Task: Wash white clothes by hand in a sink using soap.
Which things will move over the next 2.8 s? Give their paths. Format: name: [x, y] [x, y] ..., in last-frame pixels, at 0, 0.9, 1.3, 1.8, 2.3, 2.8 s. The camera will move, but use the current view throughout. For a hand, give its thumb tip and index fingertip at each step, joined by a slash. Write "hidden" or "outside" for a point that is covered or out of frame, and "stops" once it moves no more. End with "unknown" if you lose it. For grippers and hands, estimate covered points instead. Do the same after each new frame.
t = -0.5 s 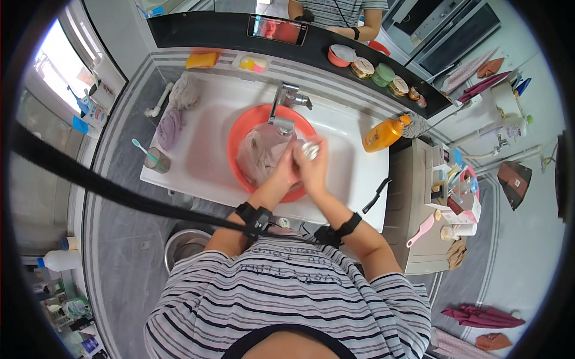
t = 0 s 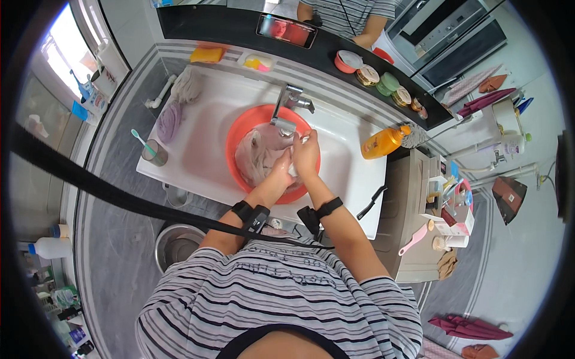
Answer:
small white garment: [299, 154] [291, 162] [293, 161] [290, 162] [289, 161] [296, 164]
left hand: [289, 147]/[299, 147] [282, 150]/[293, 152] [285, 150]/[294, 153] [286, 149]/[296, 151] [280, 152]/[288, 153] [286, 150]/[295, 148]
right hand: [293, 137]/[298, 141] [274, 166]/[277, 165] [281, 159]/[284, 162] [290, 153]/[291, 155] [273, 156]/[275, 159] [284, 149]/[286, 151]

